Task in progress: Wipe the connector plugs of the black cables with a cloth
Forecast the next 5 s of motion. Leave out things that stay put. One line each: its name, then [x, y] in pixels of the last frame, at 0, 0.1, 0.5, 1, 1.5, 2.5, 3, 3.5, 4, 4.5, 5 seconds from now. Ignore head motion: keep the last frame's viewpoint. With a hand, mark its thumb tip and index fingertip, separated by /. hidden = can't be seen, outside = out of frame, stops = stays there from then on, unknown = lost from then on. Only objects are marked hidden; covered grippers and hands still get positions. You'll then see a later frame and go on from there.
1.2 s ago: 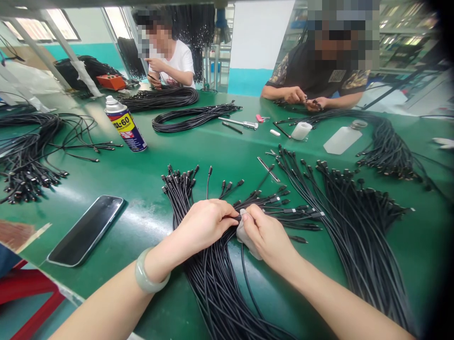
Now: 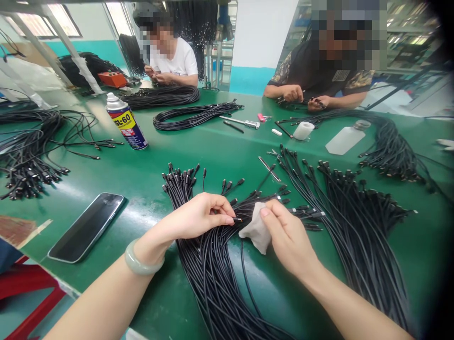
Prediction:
white wiping cloth: [257, 230] [258, 239] [250, 244] [246, 244] [245, 250] [252, 239] [255, 235] [256, 235] [259, 226] [260, 232] [261, 236]
black cable with plug: [235, 219] [234, 222] [236, 222] [236, 224] [238, 228] [238, 220] [223, 199] hidden hidden hidden hidden
black cable with plug: hidden hidden hidden hidden hidden hidden hidden hidden [215, 174] [251, 213] [253, 220]
left hand: [235, 220]/[236, 221] [235, 224]/[232, 221] [239, 231]/[236, 214] [240, 231]/[237, 215] [241, 234]/[240, 216] [239, 226]/[236, 210] [222, 190]/[224, 198] [198, 185]/[197, 185] [212, 182]/[214, 174] [246, 218]/[247, 219] [251, 223]/[241, 233]
right hand: [262, 208]/[264, 224] [260, 210]/[268, 230] [250, 217]/[258, 237] [249, 221]/[256, 237] [247, 219]/[255, 235] [253, 218]/[264, 234] [257, 215]/[266, 231] [257, 213]/[267, 230] [271, 209]/[270, 225] [277, 216]/[266, 225] [268, 221]/[265, 230]

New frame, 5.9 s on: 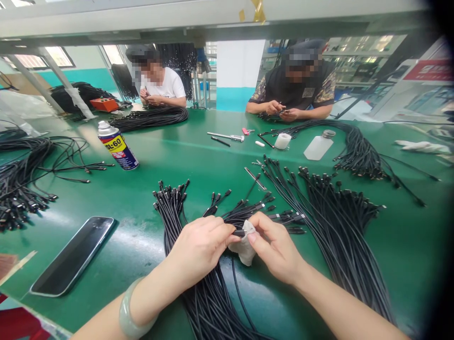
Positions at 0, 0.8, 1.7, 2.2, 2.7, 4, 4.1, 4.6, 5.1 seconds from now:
white wiping cloth: [244, 246] [246, 248] [246, 249] [248, 236] [249, 243] [251, 233] [249, 235] stops
black cable with plug: [238, 233] [239, 230] [238, 231] [241, 233] [238, 232] [227, 208] [218, 199] hidden hidden
left hand: [236, 237]/[232, 236] [236, 235]/[235, 234] [237, 235]/[235, 234] [237, 233]/[237, 243] [238, 235]/[240, 233] [221, 216]/[227, 207] [211, 210]/[218, 199] [176, 203]/[170, 199] [176, 202]/[175, 200]
right hand: [248, 232]/[251, 241] [255, 229]/[254, 240] [246, 225]/[252, 237] [258, 217]/[255, 228] [255, 231]/[253, 239] [257, 218]/[254, 227] [254, 219]/[251, 230] [249, 220]/[246, 229] [248, 220]/[245, 230]

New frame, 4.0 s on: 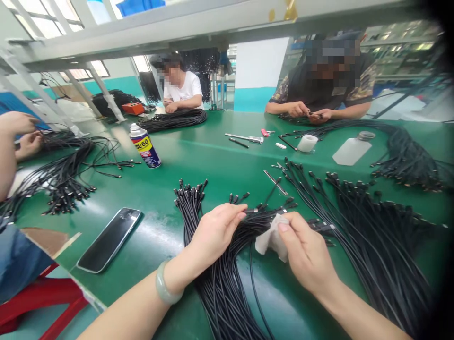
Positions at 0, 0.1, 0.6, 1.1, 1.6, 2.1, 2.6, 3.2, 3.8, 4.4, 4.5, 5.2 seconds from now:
white wiping cloth: [273, 238] [271, 241] [270, 245] [270, 242] [271, 242] [271, 244] [274, 247] [261, 240] [257, 248] [262, 254] [260, 252] [263, 249]
black cable with plug: [248, 211] [237, 200] hidden hidden hidden hidden hidden hidden hidden hidden hidden hidden
black cable with plug: hidden hidden hidden hidden hidden [219, 193] [230, 176] [246, 223] [250, 232] [256, 242] [254, 237] [254, 233]
left hand: [241, 217]/[247, 209] [229, 210]/[236, 200] [195, 201]/[189, 197] [195, 200]/[194, 198] [207, 206]/[199, 208] [214, 207]/[209, 206] [229, 182]/[226, 183] [240, 225]/[252, 211] [249, 236]/[250, 235] [254, 244]/[256, 245] [252, 240]/[254, 241] [251, 237]/[254, 236]
right hand: [281, 223]/[276, 233] [277, 224]/[273, 235] [271, 225]/[267, 234] [271, 225]/[266, 235] [271, 226]/[267, 235] [270, 226]/[265, 237] [275, 224]/[269, 238] [270, 215]/[265, 232] [257, 231]/[258, 243] [260, 228]/[269, 248] [261, 228]/[269, 248] [266, 224]/[270, 240]

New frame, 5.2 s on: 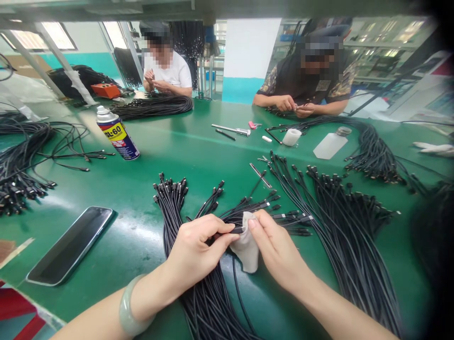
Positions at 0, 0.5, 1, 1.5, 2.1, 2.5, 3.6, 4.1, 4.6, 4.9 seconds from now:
white wiping cloth: [246, 246] [246, 242] [245, 250] [249, 239] [236, 254] [241, 252] [241, 234] [240, 251] [239, 245] [242, 244]
left hand: [234, 235]/[237, 233] [235, 237]/[237, 236] [234, 233]/[236, 235] [236, 237]/[238, 236] [233, 236]/[235, 237] [235, 240]/[237, 242] [233, 231]/[236, 227] [227, 230]/[240, 225] stops
right hand: [250, 220]/[254, 236] [246, 228]/[249, 244] [245, 226]/[252, 243] [247, 217]/[253, 235] [245, 229]/[243, 239] [241, 233]/[247, 242] [250, 232]/[246, 233] [244, 231]/[248, 238] stops

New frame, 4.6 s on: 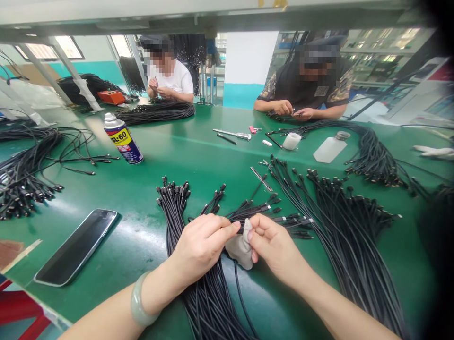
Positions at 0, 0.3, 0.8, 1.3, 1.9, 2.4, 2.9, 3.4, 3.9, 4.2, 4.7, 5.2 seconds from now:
black cable with plug: [240, 228] [241, 230] [239, 228] [241, 228] [240, 229] [238, 224] [218, 190] [223, 197] hidden hidden hidden hidden
black cable with plug: hidden hidden hidden hidden hidden hidden hidden hidden hidden hidden [170, 185] [165, 167]
left hand: [228, 231]/[240, 227] [230, 233]/[240, 229] [231, 231]/[239, 224] [232, 232]/[241, 229] [233, 231]/[242, 229] [231, 227]/[238, 222] [209, 206]/[213, 187] [212, 211]/[222, 198] [182, 199]/[168, 214] [179, 205]/[170, 220] [178, 206]/[171, 215] [168, 176]/[171, 170]
right hand: [243, 230]/[248, 239] [244, 230]/[250, 240] [248, 229]/[253, 237] [244, 226]/[252, 237] [244, 228]/[253, 236] [243, 229]/[253, 236] [247, 222]/[254, 233] stops

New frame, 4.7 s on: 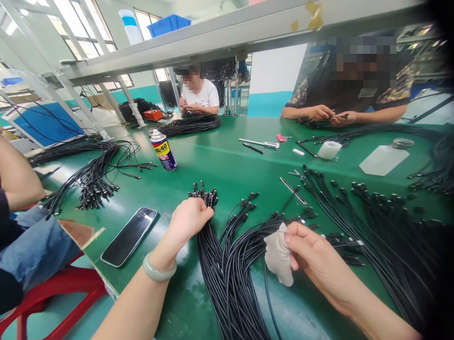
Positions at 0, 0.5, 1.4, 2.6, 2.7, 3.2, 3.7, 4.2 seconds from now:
black cable with plug: [202, 191] [202, 175] [271, 243] [272, 240] [271, 238] [272, 241] [275, 241] [268, 240]
left hand: [208, 211]/[202, 218] [205, 183]/[207, 177] [266, 246]/[270, 236] [266, 244]/[270, 238] [266, 242]/[269, 236] [267, 244]/[270, 237] [267, 245]/[273, 239] [261, 233]/[262, 245]
right hand: [281, 230]/[289, 248] [281, 232]/[288, 249] [278, 242]/[283, 253] [282, 235]/[284, 250] [286, 231]/[286, 245] [285, 240]/[282, 251] stops

